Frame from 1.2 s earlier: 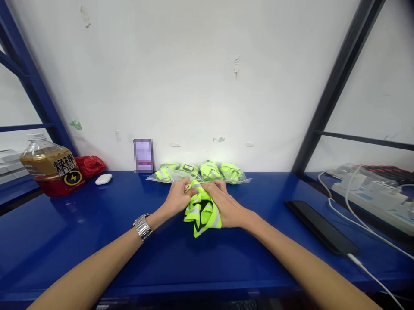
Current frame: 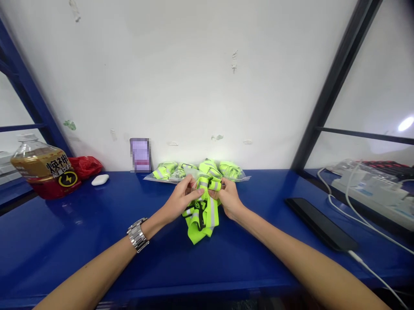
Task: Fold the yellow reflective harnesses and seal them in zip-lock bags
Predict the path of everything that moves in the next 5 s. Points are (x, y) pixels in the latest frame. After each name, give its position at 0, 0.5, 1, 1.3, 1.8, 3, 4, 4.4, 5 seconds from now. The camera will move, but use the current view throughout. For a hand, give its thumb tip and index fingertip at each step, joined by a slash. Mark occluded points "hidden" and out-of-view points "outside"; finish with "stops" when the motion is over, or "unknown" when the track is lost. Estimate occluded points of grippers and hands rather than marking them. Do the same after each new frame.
yellow reflective harness: (203, 209) (200, 213) (205, 219) (204, 218) (199, 214) (203, 214) (208, 209) stops
clear zip-lock bag: hidden hidden (198, 181) (200, 181) (202, 181) (204, 186) (208, 187) stops
left hand: (203, 189)/(191, 192) (201, 189)/(186, 191) (202, 195)/(194, 198) (202, 191)/(192, 198) (197, 189)/(189, 192) (199, 193)/(188, 199) (213, 201)/(200, 199) stops
right hand: (205, 193)/(214, 187) (210, 184)/(213, 184) (206, 187)/(214, 191) (208, 187)/(216, 191) (206, 189)/(217, 192) (209, 191)/(217, 189) (213, 186)/(223, 189) (215, 185)/(223, 189) (215, 184)/(223, 188)

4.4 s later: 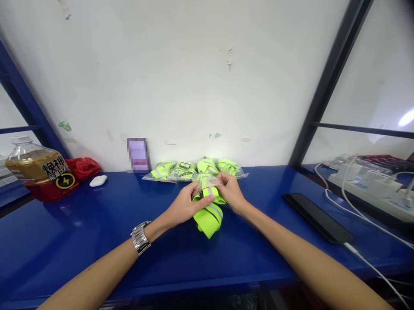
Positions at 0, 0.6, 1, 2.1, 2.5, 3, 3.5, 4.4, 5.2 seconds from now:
yellow reflective harness: (208, 206) (210, 206) (210, 206) (205, 193) (201, 191) (205, 187) (203, 186) (206, 182) (203, 190)
clear zip-lock bag: (207, 183) (208, 183) (208, 184) (203, 182) (201, 185) (205, 188) (203, 187) (206, 184) (203, 191)
left hand: (213, 198)/(199, 198) (214, 197)/(199, 199) (213, 198)/(197, 199) (204, 195)/(188, 195) (199, 186)/(183, 194) (210, 201)/(197, 202) (199, 185)/(186, 190) (205, 196)/(193, 198) (203, 194)/(193, 198)
right hand: (213, 182)/(221, 186) (214, 181)/(222, 185) (212, 181)/(220, 186) (210, 185)/(220, 190) (202, 193)/(215, 191) (217, 185)/(221, 188) (209, 193)/(218, 188) (208, 193)/(210, 175) (203, 197)/(205, 180)

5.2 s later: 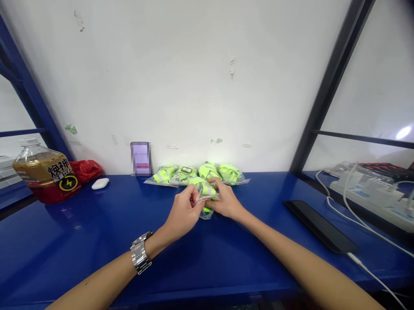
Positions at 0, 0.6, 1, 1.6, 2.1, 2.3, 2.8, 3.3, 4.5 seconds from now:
yellow reflective harness: (204, 195) (207, 188) (200, 191) (200, 192) (200, 195) (210, 205) (209, 210) (203, 189) (202, 201)
clear zip-lock bag: (204, 196) (206, 192) (200, 192) (200, 190) (200, 192) (209, 200) (209, 205) (203, 187) (202, 197)
left hand: (205, 199)/(195, 203) (203, 206)/(197, 209) (189, 189)/(184, 192) (193, 172)/(182, 169) (186, 173)/(178, 176) (187, 170)/(188, 169) (188, 179)/(193, 176) (184, 171)/(185, 171) (182, 174)/(181, 173)
right hand: (204, 202)/(206, 185) (207, 193)/(212, 186) (208, 197)/(204, 178) (220, 172)/(210, 176) (220, 183)/(218, 183) (222, 175)/(225, 177) (225, 179)/(227, 180) (225, 173)/(225, 173) (222, 176)/(224, 179)

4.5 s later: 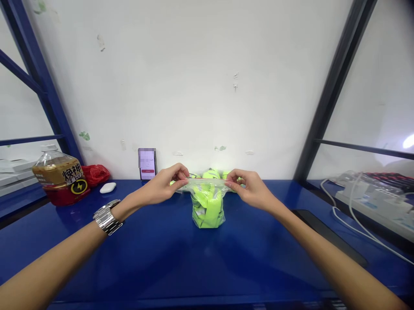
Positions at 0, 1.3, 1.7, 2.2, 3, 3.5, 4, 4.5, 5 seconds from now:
left hand: (189, 181)/(187, 179) (191, 184)/(189, 186) (194, 185)/(192, 188) (199, 187)/(198, 190) (195, 186)/(198, 188) (196, 186)/(198, 189) (202, 190)/(203, 191) (203, 190)/(203, 194) (203, 191)/(201, 195)
right hand: (226, 183)/(228, 186) (223, 186)/(223, 188) (220, 187)/(220, 189) (216, 187)/(216, 189) (216, 186)/(216, 190) (217, 187)/(216, 191) (215, 188)/(214, 189) (213, 190)/(212, 193) (213, 191)/(213, 195)

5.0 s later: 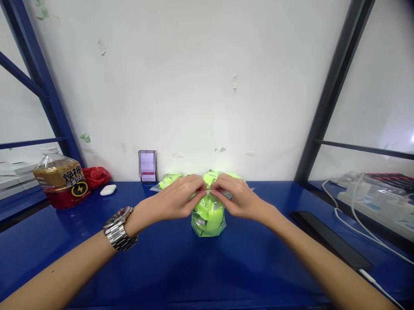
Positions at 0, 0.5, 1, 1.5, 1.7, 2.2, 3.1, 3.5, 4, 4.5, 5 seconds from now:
yellow reflective harness: (208, 215) (209, 216) (206, 217) (210, 218) (225, 208) (257, 183) (251, 183) stops
clear zip-lock bag: (208, 213) (209, 214) (206, 214) (210, 215) (225, 205) (257, 184) stops
yellow reflective harness: (168, 180) (168, 180) (168, 180) (168, 180) (168, 180) (168, 180) (194, 183) (203, 196) (203, 197) (206, 199) (203, 200)
clear zip-lock bag: (164, 183) (164, 183) (164, 183) (164, 183) (164, 183) (164, 183) (193, 182) (202, 199) stops
left hand: (204, 193)/(202, 197) (205, 192)/(203, 197) (188, 191)/(197, 195) (201, 192)/(197, 198) (196, 189)/(196, 186) (168, 193)/(168, 188) (178, 180)/(176, 186) (200, 211)/(198, 218) (198, 212)/(200, 221) (200, 217)/(199, 223) (186, 203)/(184, 212)
right hand: (214, 193)/(213, 197) (215, 192)/(213, 196) (230, 192)/(219, 192) (211, 205)/(207, 190) (229, 186)/(228, 192) (263, 189)/(255, 186) (207, 191)/(213, 199) (209, 198)/(216, 204) (203, 211)/(205, 220) (206, 219)/(207, 226) (219, 203)/(224, 208)

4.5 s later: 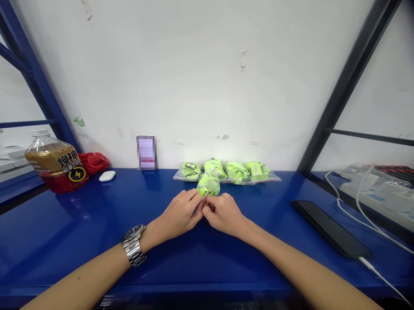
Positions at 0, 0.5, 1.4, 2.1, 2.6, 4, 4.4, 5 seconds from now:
yellow reflective harness: (208, 185) (206, 186) (201, 186) (200, 188) (227, 197) (235, 192) (220, 182) (214, 192)
clear zip-lock bag: (208, 188) (205, 188) (205, 186) (202, 189) hidden (155, 177) stops
left hand: (201, 204)/(199, 210) (186, 190)/(184, 199) (184, 174)/(187, 182) (176, 174)/(174, 186) unknown
right hand: (206, 206)/(208, 213) (220, 190)/(226, 195) (223, 177)/(228, 177) (216, 191)/(215, 186) (244, 178)/(243, 178) (252, 167)/(249, 170) unknown

